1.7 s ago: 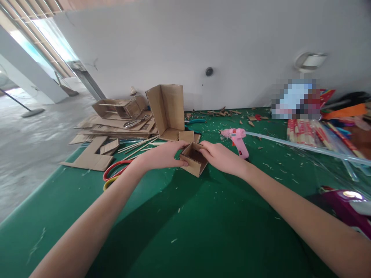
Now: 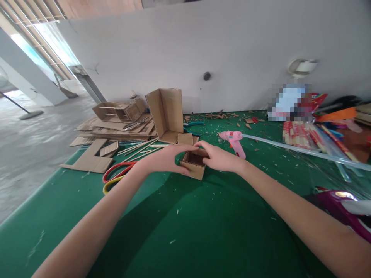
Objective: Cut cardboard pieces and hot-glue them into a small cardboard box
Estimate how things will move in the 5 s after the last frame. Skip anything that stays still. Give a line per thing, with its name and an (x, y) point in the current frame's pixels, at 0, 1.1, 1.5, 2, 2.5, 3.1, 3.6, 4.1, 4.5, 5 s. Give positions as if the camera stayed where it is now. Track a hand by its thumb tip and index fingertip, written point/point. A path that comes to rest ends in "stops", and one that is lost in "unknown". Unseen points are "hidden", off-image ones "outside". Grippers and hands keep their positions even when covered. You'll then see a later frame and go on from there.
printed cardboard piece: (198, 153) (191, 152) (192, 153) (193, 154) (191, 154) (192, 155) stops
white pen: hidden hidden hidden hidden hidden (218, 142) (213, 180) (211, 174) stops
left hand: (191, 172)/(199, 148) (186, 147)/(187, 144) (189, 151)/(193, 153) (184, 150)/(189, 149) (184, 151)/(190, 150) (185, 151)/(190, 153) (185, 151)/(190, 154) (185, 151)/(190, 155) stops
right hand: (205, 160)/(193, 148) (200, 162)/(191, 153) (203, 163)/(191, 153) (166, 137)/(165, 143) (163, 147)/(163, 148) (207, 168)/(206, 149) (208, 175)/(203, 173) (210, 170)/(203, 169) stops

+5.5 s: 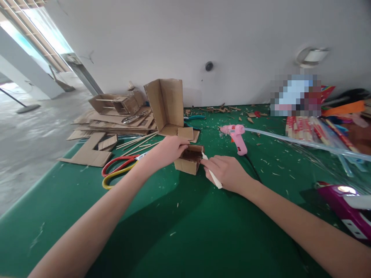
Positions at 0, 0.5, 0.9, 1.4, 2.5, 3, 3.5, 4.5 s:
printed cardboard piece: (194, 150) (194, 150) (188, 140) (164, 119) (140, 165) (146, 165) (106, 175) (142, 165)
white pen: (212, 170) (211, 173) (215, 157) (218, 155) (225, 151) stops
red and yellow scissors: (123, 168) (123, 168) (123, 168) (123, 168) (128, 168) (134, 168) (134, 147) hidden
left hand: (187, 145)/(188, 151) (186, 145)/(186, 154) (182, 138)/(183, 144) (156, 113)/(158, 120) (152, 152)/(152, 148) (155, 151)/(151, 151) (140, 149)/(134, 144) (153, 150)/(152, 153)
right hand: (208, 167)/(203, 164) (207, 169)/(205, 169) (216, 164)/(210, 146) (210, 165)/(209, 141) unknown

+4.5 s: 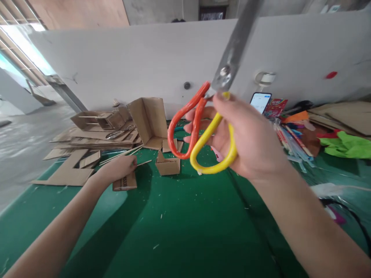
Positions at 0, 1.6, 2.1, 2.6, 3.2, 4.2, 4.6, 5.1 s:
printed cardboard piece: (125, 181) (111, 171) (107, 167) (107, 165) (137, 144) (172, 134) (156, 128) (148, 118)
red and yellow scissors: (212, 104) (196, 110) (194, 112) (190, 120) (187, 123) (190, 126) (189, 130) (184, 134)
left hand: (137, 165)/(136, 168) (124, 159)/(119, 162) (118, 155)/(118, 157) (120, 151)/(118, 151) (139, 118)/(137, 128) unknown
right hand: (213, 95)/(198, 106) (214, 107)/(194, 110) (212, 106)/(189, 117) (202, 118)/(183, 122) (183, 132)/(183, 136) (176, 138)/(189, 131) (186, 128)/(190, 140) (173, 151)/(183, 134)

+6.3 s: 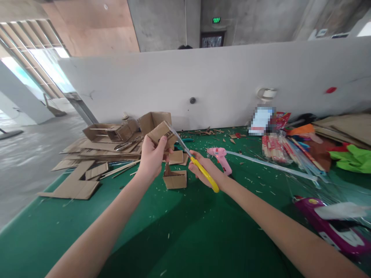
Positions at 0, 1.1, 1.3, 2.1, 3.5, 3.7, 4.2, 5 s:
printed cardboard piece: (162, 136) (163, 138) (163, 139) (165, 141) (162, 140) (160, 139) (145, 138) (138, 138)
left hand: (170, 136)/(162, 136) (171, 137)/(164, 138) (171, 138)/(164, 139) (173, 139)/(166, 140) (173, 139)/(168, 138) (171, 138)/(164, 137) (155, 139)/(152, 134) (150, 140)/(146, 138)
right hand: (186, 166)/(187, 154) (187, 165)/(190, 147) (187, 166)/(189, 148) (187, 165)/(190, 149) (189, 162)/(190, 145) (189, 162)/(189, 144) (186, 166)/(186, 153) (182, 175)/(181, 152)

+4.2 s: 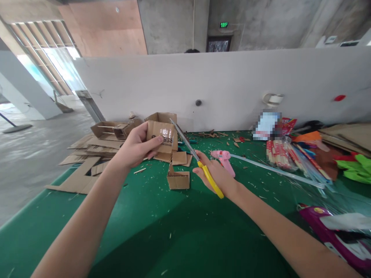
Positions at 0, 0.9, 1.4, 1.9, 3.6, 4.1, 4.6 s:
printed cardboard piece: (161, 137) (154, 137) (161, 141) (160, 144) (144, 182) (153, 171) (165, 157)
red and yellow scissors: (201, 164) (196, 166) (196, 168) (205, 157) (202, 154) (197, 157) (187, 155)
left hand: (166, 139)/(162, 134) (161, 140)/(156, 138) (165, 145)/(162, 144) (160, 149)/(161, 139) unknown
right hand: (192, 167)/(192, 154) (188, 176)/(188, 153) (188, 172)/(191, 152) (198, 155)/(201, 142) (195, 158)/(207, 141) (196, 161)/(203, 145) (183, 159)/(185, 148)

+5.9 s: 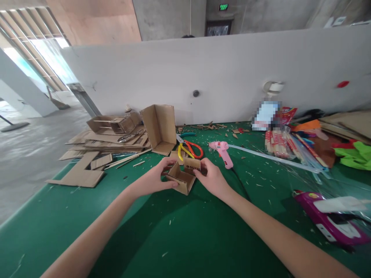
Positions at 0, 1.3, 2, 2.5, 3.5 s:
small open cardboard box: (181, 180) (181, 181) (175, 168) stops
printed cardboard piece: (192, 164) (190, 171) (196, 166) (176, 177) (181, 150)
pink hot glue gun: (221, 150) (221, 150) (221, 150) (221, 150) (228, 165)
left hand: (177, 183)/(179, 162) (181, 181)/(178, 158) (169, 168)/(171, 155) (181, 180)/(176, 179) (177, 158)/(177, 153)
right hand: (195, 170)/(197, 168) (192, 177)/(192, 176) (193, 172)/(193, 172) (208, 192)/(215, 188) (215, 169)/(209, 177)

